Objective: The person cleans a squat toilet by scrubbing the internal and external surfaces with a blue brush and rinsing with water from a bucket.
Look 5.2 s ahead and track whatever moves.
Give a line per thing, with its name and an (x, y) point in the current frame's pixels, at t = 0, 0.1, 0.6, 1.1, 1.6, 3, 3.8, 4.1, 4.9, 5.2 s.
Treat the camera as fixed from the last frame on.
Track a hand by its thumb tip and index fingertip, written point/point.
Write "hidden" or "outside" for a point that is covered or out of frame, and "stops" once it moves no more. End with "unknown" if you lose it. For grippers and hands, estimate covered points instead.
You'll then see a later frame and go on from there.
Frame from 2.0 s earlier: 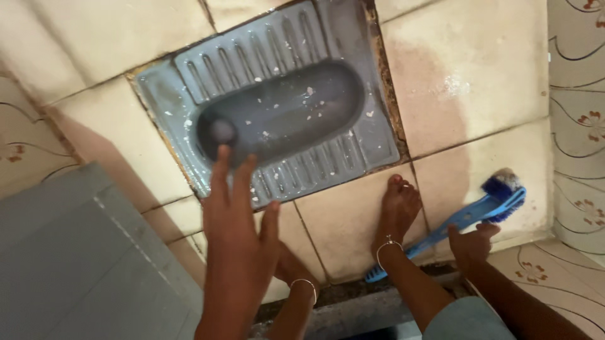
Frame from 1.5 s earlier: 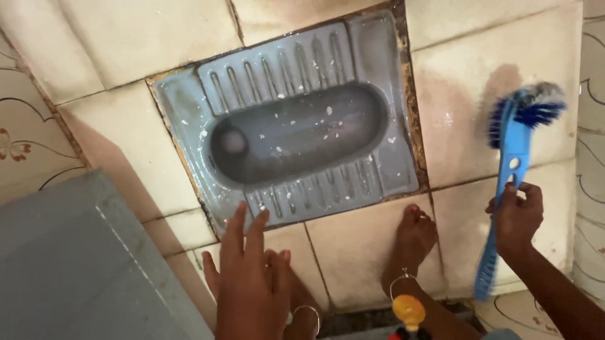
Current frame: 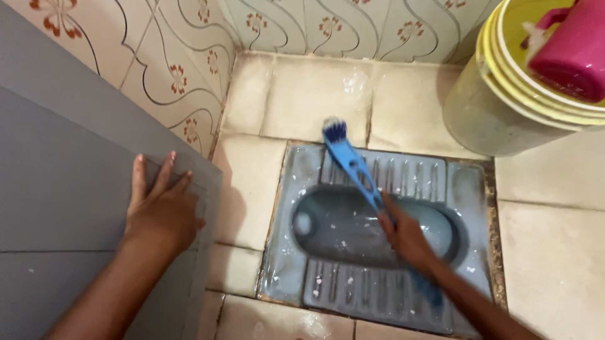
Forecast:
blue toilet brush: (374, 198) (368, 228) (340, 202) (340, 211) (340, 270) (337, 277) (326, 274) (340, 216) (323, 236) (329, 227)
left hand: (200, 224)/(190, 201) (194, 216)/(183, 195) (197, 232)/(191, 211) (203, 254)/(197, 233) (213, 260)/(206, 242) (203, 270)/(194, 264) (208, 284)/(201, 275) (213, 284)/(211, 267) (220, 280)/(213, 267) (225, 292)/(218, 278)
right hand: (381, 218)/(385, 192) (373, 254)/(379, 224) (345, 222)/(351, 195) (343, 225)/(349, 203) (346, 291)/(352, 261) (340, 297)/(346, 271) (337, 290)/(341, 260) (343, 232)/(351, 209) (328, 247)/(329, 221) (334, 238)/(339, 216)

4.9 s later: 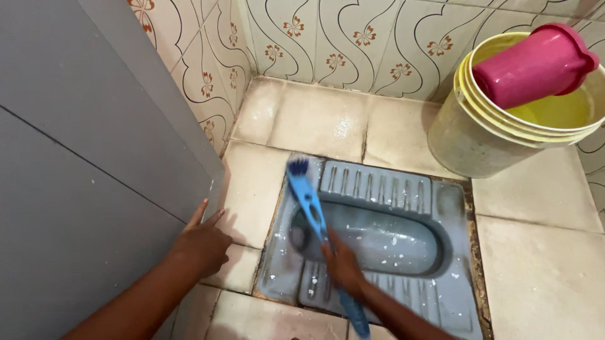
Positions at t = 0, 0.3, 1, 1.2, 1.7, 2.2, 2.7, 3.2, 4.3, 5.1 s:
blue toilet brush: (321, 232) (326, 227) (332, 304) (333, 304) (342, 297) (341, 286) (339, 274) (328, 300) (315, 250) (309, 192)
left hand: (224, 261)/(218, 251) (228, 272)/(221, 261) (230, 273)/(223, 265) (231, 275)/(223, 267) (232, 278)/(224, 270) (232, 283)/(227, 271) (232, 290)/(232, 270) (228, 275)/(224, 262) (190, 245)/(185, 240) (190, 232)/(191, 235)
right hand: (324, 246)/(325, 225) (329, 240)/(334, 223) (342, 323)/(340, 292) (341, 322)/(338, 289) (357, 316)/(351, 287) (354, 304)/(351, 276) (345, 288)/(348, 263) (331, 311)/(332, 284) (321, 262)/(321, 236) (310, 199)/(318, 197)

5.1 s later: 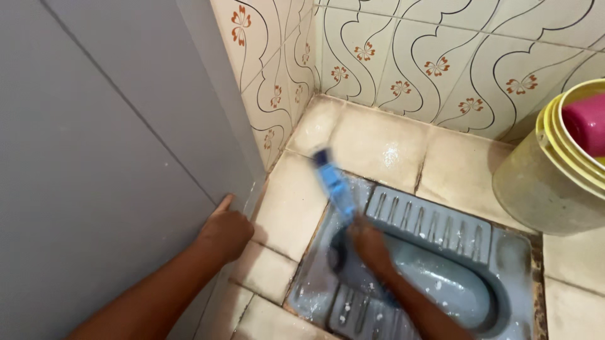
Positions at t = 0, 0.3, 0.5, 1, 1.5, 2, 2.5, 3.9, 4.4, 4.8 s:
blue toilet brush: (352, 217) (360, 213) (402, 192) (395, 231) (390, 245) (445, 287) (493, 334) (476, 289) outside (495, 337)
left hand: (233, 239)/(233, 241) (235, 242)/(236, 245) (236, 244)/(236, 248) (236, 250)/(239, 254) (244, 256)/(250, 262) (258, 268)/(257, 264) (275, 285)/(271, 276) (269, 288)/(264, 284) (264, 289)/(258, 282) (261, 291)/(253, 286)
right hand: (352, 225)/(360, 224) (363, 223)/(365, 206) (397, 203)/(405, 191) (395, 251)/(396, 240) (387, 260)/(395, 242) (449, 304)/(462, 279) outside/(499, 324) (471, 298)/(470, 292) outside/(505, 339) outside/(503, 335)

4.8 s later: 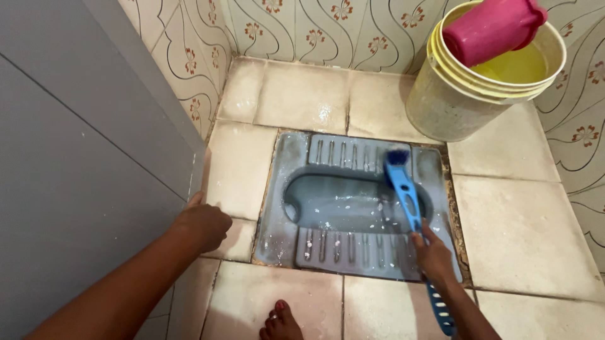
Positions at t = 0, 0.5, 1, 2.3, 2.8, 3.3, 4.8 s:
blue toilet brush: (415, 223) (400, 193) (402, 192) (433, 227) (426, 204) (442, 205) (524, 224)
left hand: (220, 239)/(211, 237) (220, 243)/(212, 239) (215, 247)/(208, 246) (218, 247)/(212, 245) (223, 247)/(219, 246) (226, 243)/(222, 241) (251, 255)/(248, 254)
right hand: (412, 233)/(421, 220) (399, 206)/(407, 191) (402, 198)/(410, 182) (435, 235)/(439, 220) (426, 213)/(432, 200) (444, 214)/(450, 203) (536, 240)/(530, 218)

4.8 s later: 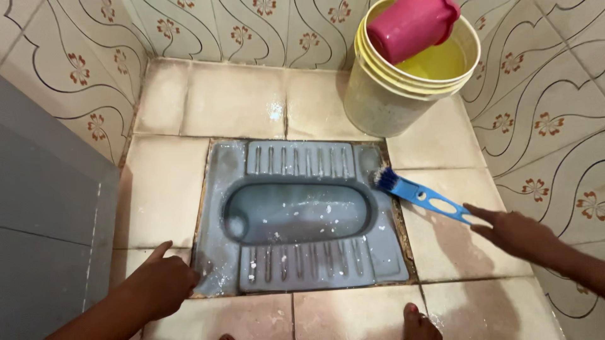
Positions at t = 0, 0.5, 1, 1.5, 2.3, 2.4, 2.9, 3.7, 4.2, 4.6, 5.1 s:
blue toilet brush: (461, 214) (464, 210) (447, 213) (412, 194) (359, 224) (333, 220) (401, 214) (378, 222) (384, 211) (347, 225) (303, 227)
left hand: (185, 296)/(182, 295) (184, 308)/(183, 301) (190, 300)/(188, 298) (191, 300)/(189, 298) (175, 319)/(172, 319) (174, 319)/(171, 319) (184, 305)/(181, 310) (183, 298)/(183, 302) (180, 300)/(179, 302) (182, 296)/(181, 298) (174, 302)/(178, 306)
right hand: (473, 229)/(466, 207) (472, 224)/(465, 201) (456, 226)/(449, 206) (413, 205)/(413, 191) (364, 233)/(356, 213) (335, 230)/(329, 213) (408, 226)/(400, 211) (385, 227)/(378, 214) (391, 218)/(385, 204) (349, 228)/(339, 218) (311, 232)/(306, 225)

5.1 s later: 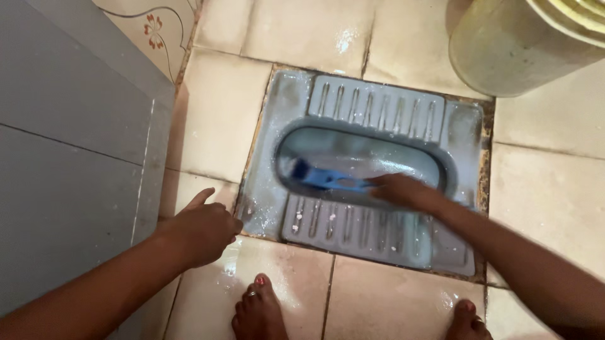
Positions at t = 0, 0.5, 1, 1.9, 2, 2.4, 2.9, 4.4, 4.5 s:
blue toilet brush: (367, 186) (400, 174) (450, 200) (430, 204) (426, 199) (428, 209) (373, 214) (336, 223) (337, 194)
left hand: (221, 240)/(225, 243) (226, 244)/(223, 244) (222, 241)/(220, 242) (224, 243)/(219, 241) (221, 244)/(219, 242) (223, 244)/(217, 244) (224, 246)/(221, 242) (205, 223)/(212, 218) (205, 223)/(211, 219)
right hand: (375, 195)/(369, 184) (409, 208)/(395, 178) (458, 208)/(448, 193) (439, 212)/(439, 204) (434, 218)/(424, 188) (440, 222)/(425, 201) (386, 231)/(373, 204) (364, 247)/(346, 212) (359, 225)/(346, 190)

